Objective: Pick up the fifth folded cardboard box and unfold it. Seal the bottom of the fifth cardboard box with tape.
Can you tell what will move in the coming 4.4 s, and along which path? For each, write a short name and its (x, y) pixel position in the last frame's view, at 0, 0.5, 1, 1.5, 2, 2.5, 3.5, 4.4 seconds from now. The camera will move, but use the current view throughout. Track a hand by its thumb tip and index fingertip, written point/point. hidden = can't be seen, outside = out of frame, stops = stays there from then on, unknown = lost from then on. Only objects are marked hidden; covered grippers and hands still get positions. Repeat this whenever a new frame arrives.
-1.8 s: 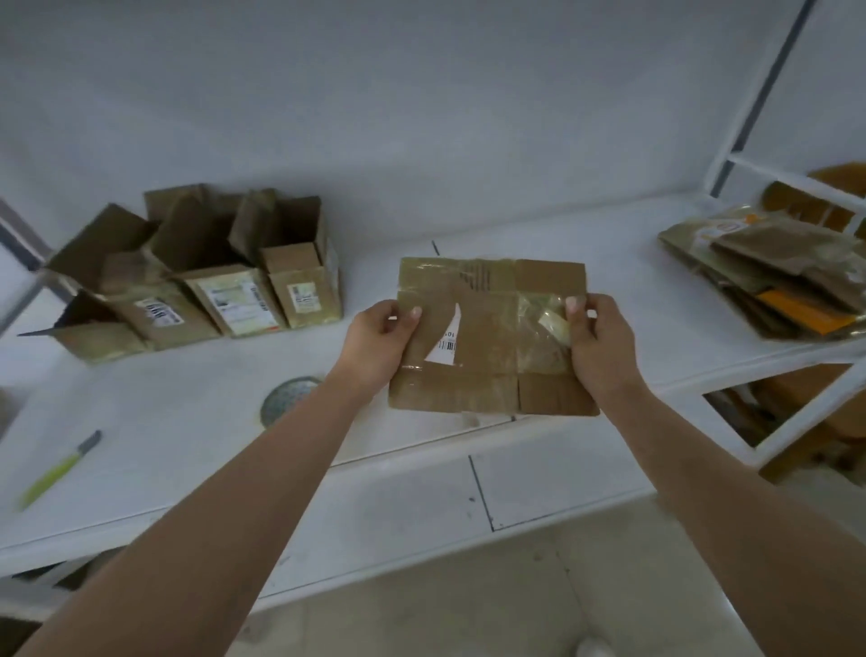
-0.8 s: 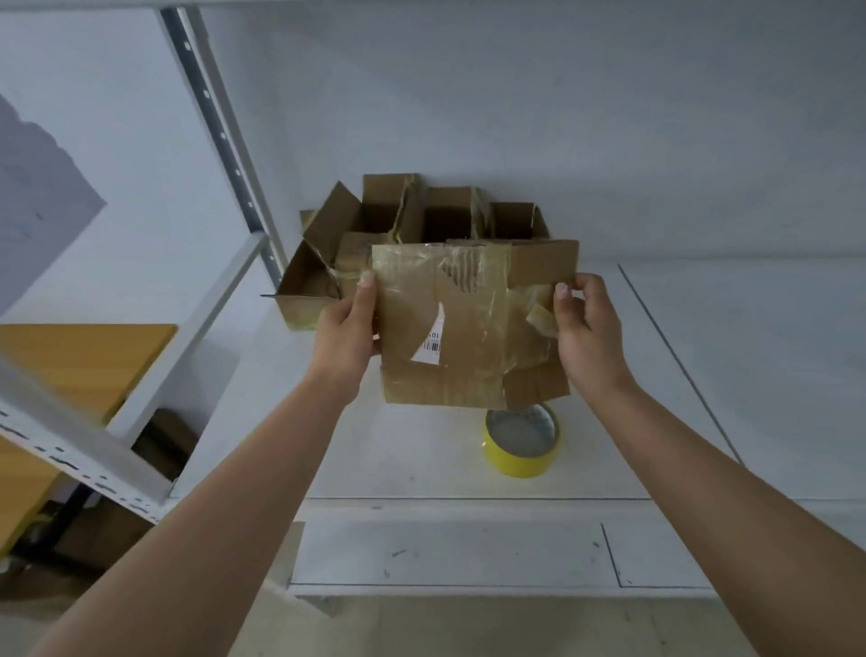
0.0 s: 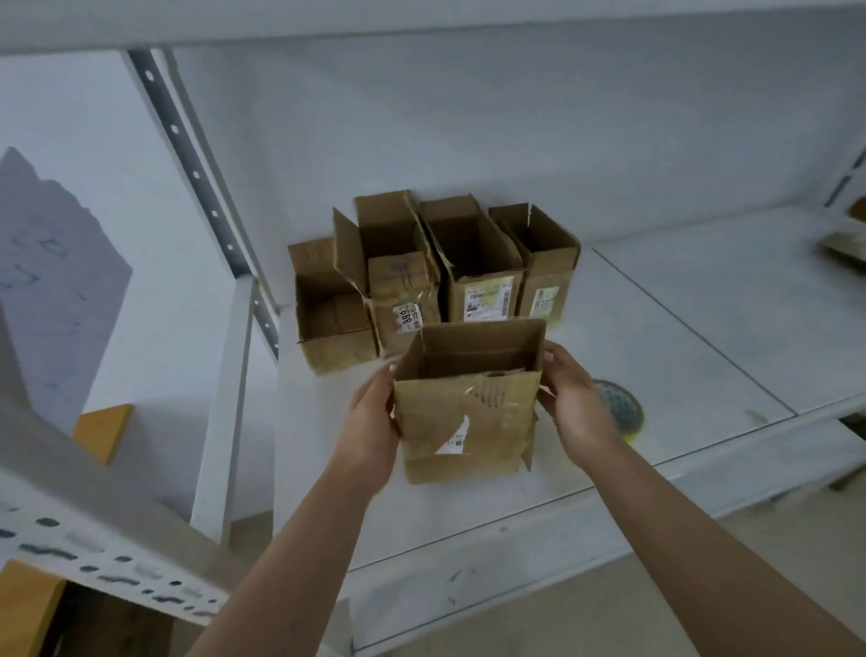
small cardboard box with torn white label: (468, 401) (485, 423) (485, 428) (495, 430) (486, 430) stops
yellow tape roll: (613, 413) (613, 413) (613, 413) (613, 413) (596, 413) (581, 325) (514, 351) (528, 343)
left hand: (391, 369)/(423, 360) (438, 386)/(436, 361) (429, 379)/(442, 371) (491, 373)/(476, 334) (490, 384)/(473, 346) (539, 389)/(492, 332) (446, 326)/(469, 331) (392, 338)/(429, 347)
right hand: (542, 350)/(515, 343) (523, 362)/(511, 354) (545, 352)/(514, 363) (516, 364)/(506, 365) (577, 443)/(577, 422) (558, 313)/(563, 329) (533, 359)/(518, 348) (476, 330)/(473, 328)

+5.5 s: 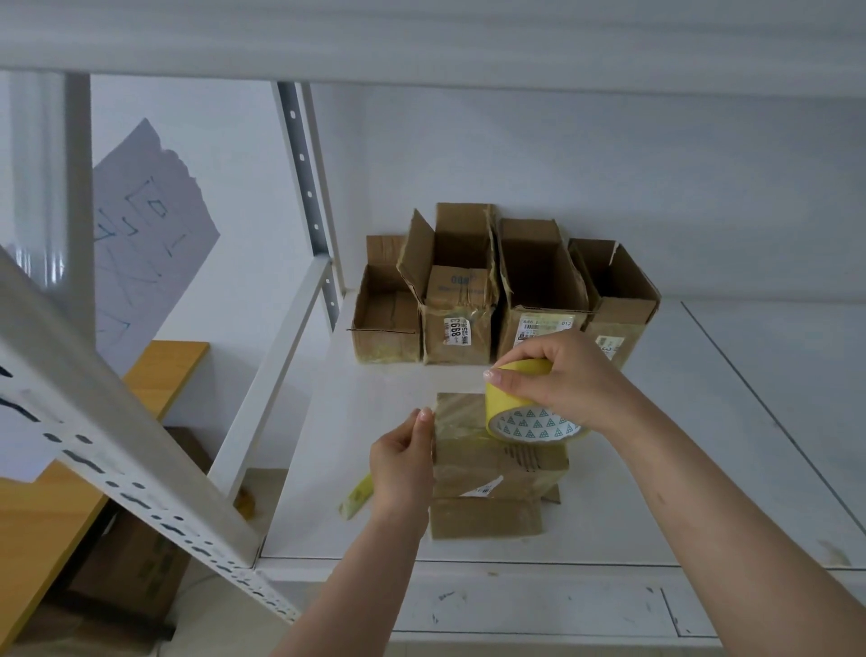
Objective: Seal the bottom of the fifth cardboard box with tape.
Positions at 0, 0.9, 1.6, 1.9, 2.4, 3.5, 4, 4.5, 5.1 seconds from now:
yellow tape roll: (532, 404) (536, 406) (531, 412) (530, 409) (528, 400) (614, 451) (635, 462) (624, 483) (612, 492)
left hand: (424, 410)/(451, 421) (431, 405)/(449, 434) (415, 435)/(419, 407) (533, 475)/(472, 348) (508, 481)/(485, 376) (515, 491)/(496, 383) (512, 488)/(496, 384) (512, 490)/(496, 384) (522, 482)/(541, 425)
right hand: (482, 371)/(489, 375) (488, 371)/(494, 375) (480, 388)/(489, 386) (473, 386)/(483, 382) (525, 368)/(539, 394) (555, 393)/(605, 422) (560, 410)/(617, 426) (563, 432)/(607, 458) (549, 435)/(607, 460)

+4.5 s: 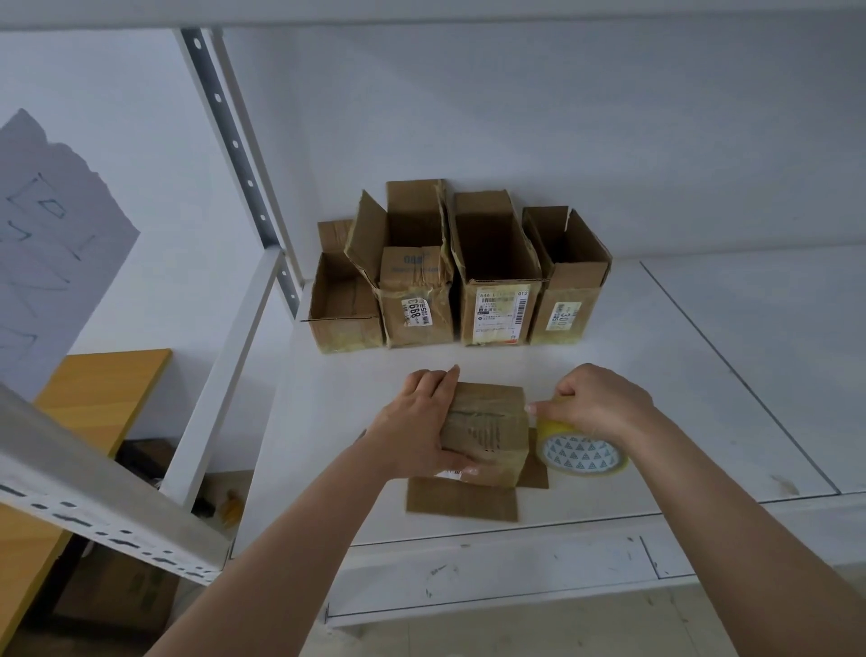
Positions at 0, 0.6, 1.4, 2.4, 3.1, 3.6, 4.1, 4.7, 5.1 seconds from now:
small cardboard box with torn white label: (468, 444) (466, 445) (464, 446) (464, 446) (464, 446) (464, 446) (452, 441) (436, 443) (432, 444)
yellow tape roll: (580, 443) (567, 451) (564, 453) (604, 467) (591, 474) (616, 481) (608, 481) (584, 480) (559, 472)
yellow utility knife: (333, 477) (333, 477) (351, 382) (517, 406) (531, 420) (519, 401) (509, 388) (468, 446) (445, 415)
left hand: (477, 462)/(456, 360) (486, 453)/(500, 395) (348, 386)/(353, 396) (524, 394)/(516, 432) (536, 407)/(515, 418) (520, 397)/(512, 425) (513, 413)/(494, 389) (454, 473)/(499, 427) (473, 429)/(469, 401)
right hand: (523, 401)/(567, 421) (510, 405)/(566, 423) (509, 401)/(564, 423) (554, 422)/(559, 421) (560, 410)/(576, 425) (590, 414)/(605, 434) (584, 415)/(595, 432) (554, 410)/(567, 427) (527, 401)/(541, 415)

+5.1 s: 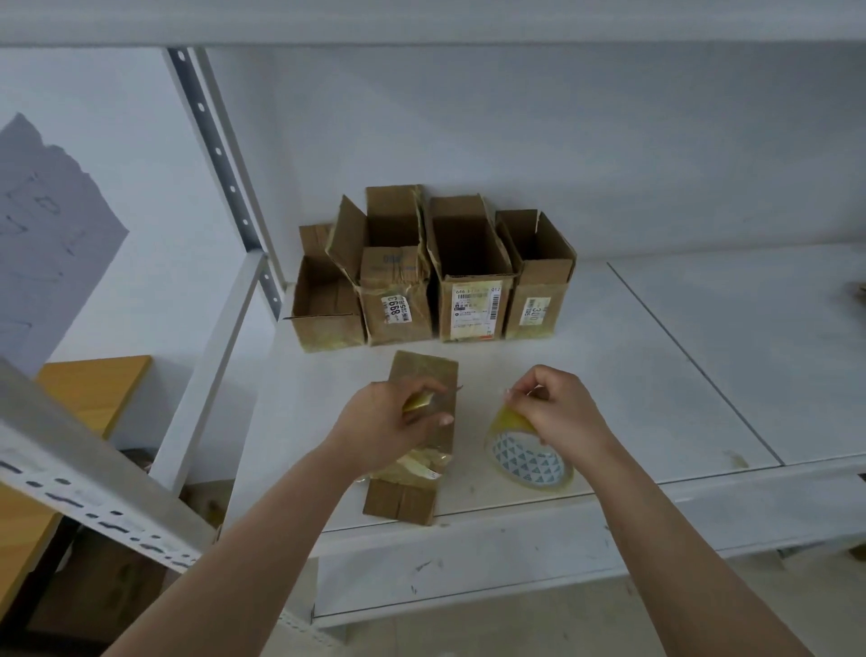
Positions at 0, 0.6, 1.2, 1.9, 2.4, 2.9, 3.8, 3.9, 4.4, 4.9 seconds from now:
yellow tape roll: (529, 450) (512, 449) (505, 431) (531, 488) (517, 497) (499, 494) (491, 493) (489, 490) (522, 501) (523, 506)
yellow utility knife: (422, 400) (442, 378) (429, 369) (335, 404) (336, 421) (342, 445) (431, 402) (435, 402) (437, 429) (454, 446)
left hand: (449, 413)/(445, 387) (498, 383)/(482, 388) (452, 362)/(448, 388) (361, 392)/(348, 427) (358, 409)/(350, 438) (362, 426)/(359, 468) (443, 390)/(434, 429) (441, 392)/(429, 431) (447, 409)/(425, 442) (459, 434)/(431, 458)
right hand: (498, 386)/(512, 399) (486, 383)/(488, 387) (505, 378)/(490, 362) (478, 421)/(499, 429) (458, 436)/(488, 441) (442, 437)/(469, 444) (444, 441)/(464, 448) (456, 452)/(456, 445) (473, 447)/(483, 451) (486, 443)/(496, 452)

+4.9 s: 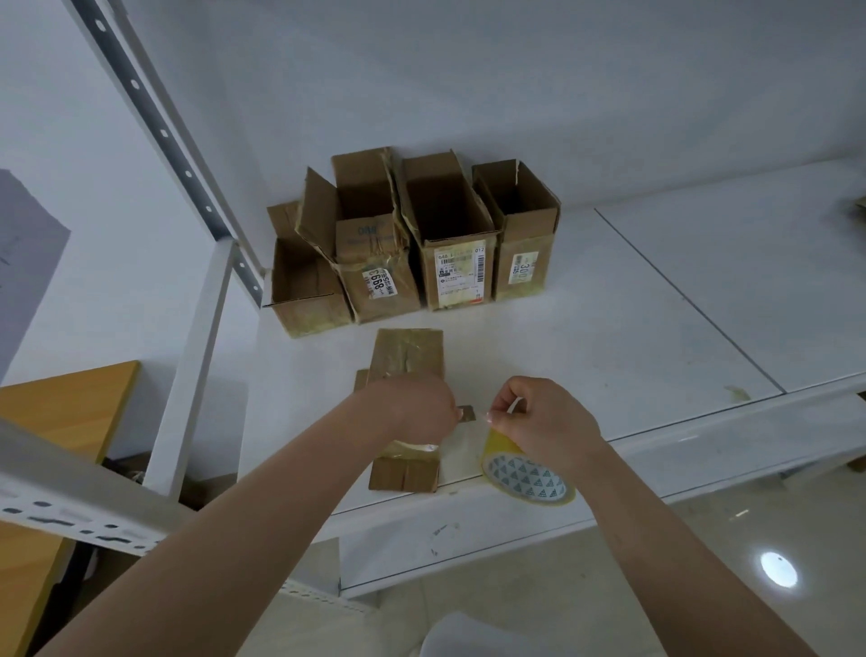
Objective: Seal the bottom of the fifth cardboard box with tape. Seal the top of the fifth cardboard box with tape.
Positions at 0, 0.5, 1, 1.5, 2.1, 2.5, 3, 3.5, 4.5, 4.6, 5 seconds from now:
small cardboard box with torn white label: (405, 404) (402, 406) (415, 404) (408, 397) (408, 397) (408, 397) (399, 402) (398, 403) (412, 403) (408, 405) (424, 405)
yellow tape roll: (528, 466) (556, 484) (562, 437) (543, 389) (538, 367) (524, 383) (513, 395) stops
yellow utility knife: (453, 415) (438, 384) (428, 348) (471, 352) (318, 358) (305, 417) (297, 426) (285, 439) stops
left hand: (456, 403)/(431, 430) (450, 401)/(427, 397) (475, 349)/(447, 357) (508, 361)/(498, 389) (322, 357)/(337, 357) (325, 410)/(314, 391) (387, 442)/(387, 395) (384, 432)/(386, 389) (378, 346)/(393, 335) (355, 335)/(384, 335) (406, 356)/(399, 338)
right hand: (484, 408)/(496, 416) (516, 418)/(522, 428) (520, 375)/(525, 381) (517, 339)/(517, 329) (545, 351)/(544, 342) (513, 386)/(519, 371) (400, 429)/(414, 368) (404, 423)/(417, 366) (449, 336)/(472, 387) (491, 315)/(477, 369) (453, 351)/(439, 327)

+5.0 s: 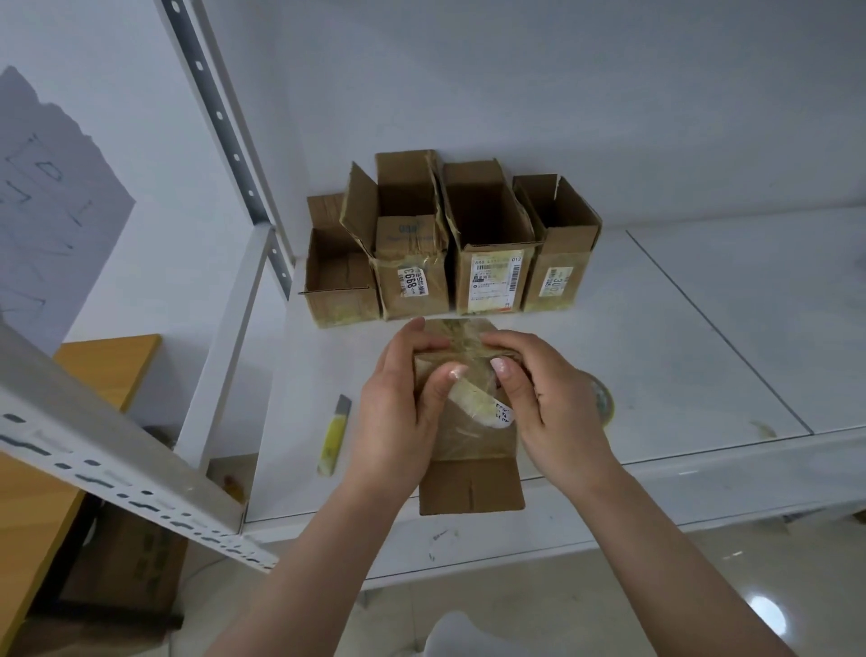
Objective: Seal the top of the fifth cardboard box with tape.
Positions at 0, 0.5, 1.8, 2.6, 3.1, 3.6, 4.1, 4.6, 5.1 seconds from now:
small cardboard box with torn white label: (467, 406) (442, 413) (457, 392) (449, 382) stops
yellow tape roll: (593, 401) (593, 401) (555, 411) (554, 373) (551, 385) (557, 412) (547, 429) (534, 436) (539, 435)
yellow utility knife: (334, 435) (334, 435) (334, 435) (334, 435) (334, 435) (334, 435) (334, 435) (334, 435) (325, 412)
left hand: (455, 355)/(444, 337) (458, 397)/(432, 397) (487, 395)/(455, 339) (528, 333)/(527, 334) (419, 299)/(425, 339) (364, 373)/(378, 399) (406, 399)/(413, 445) (407, 411)/(418, 417) (311, 416)/(323, 413)
right hand: (502, 355)/(484, 331) (504, 398)/(493, 374) (526, 379)/(527, 375) (537, 373)/(542, 382) (530, 323)/(522, 351) (506, 367)/(540, 395) (500, 400)/(527, 413) (500, 403)/(521, 413) (499, 402)/(520, 412)

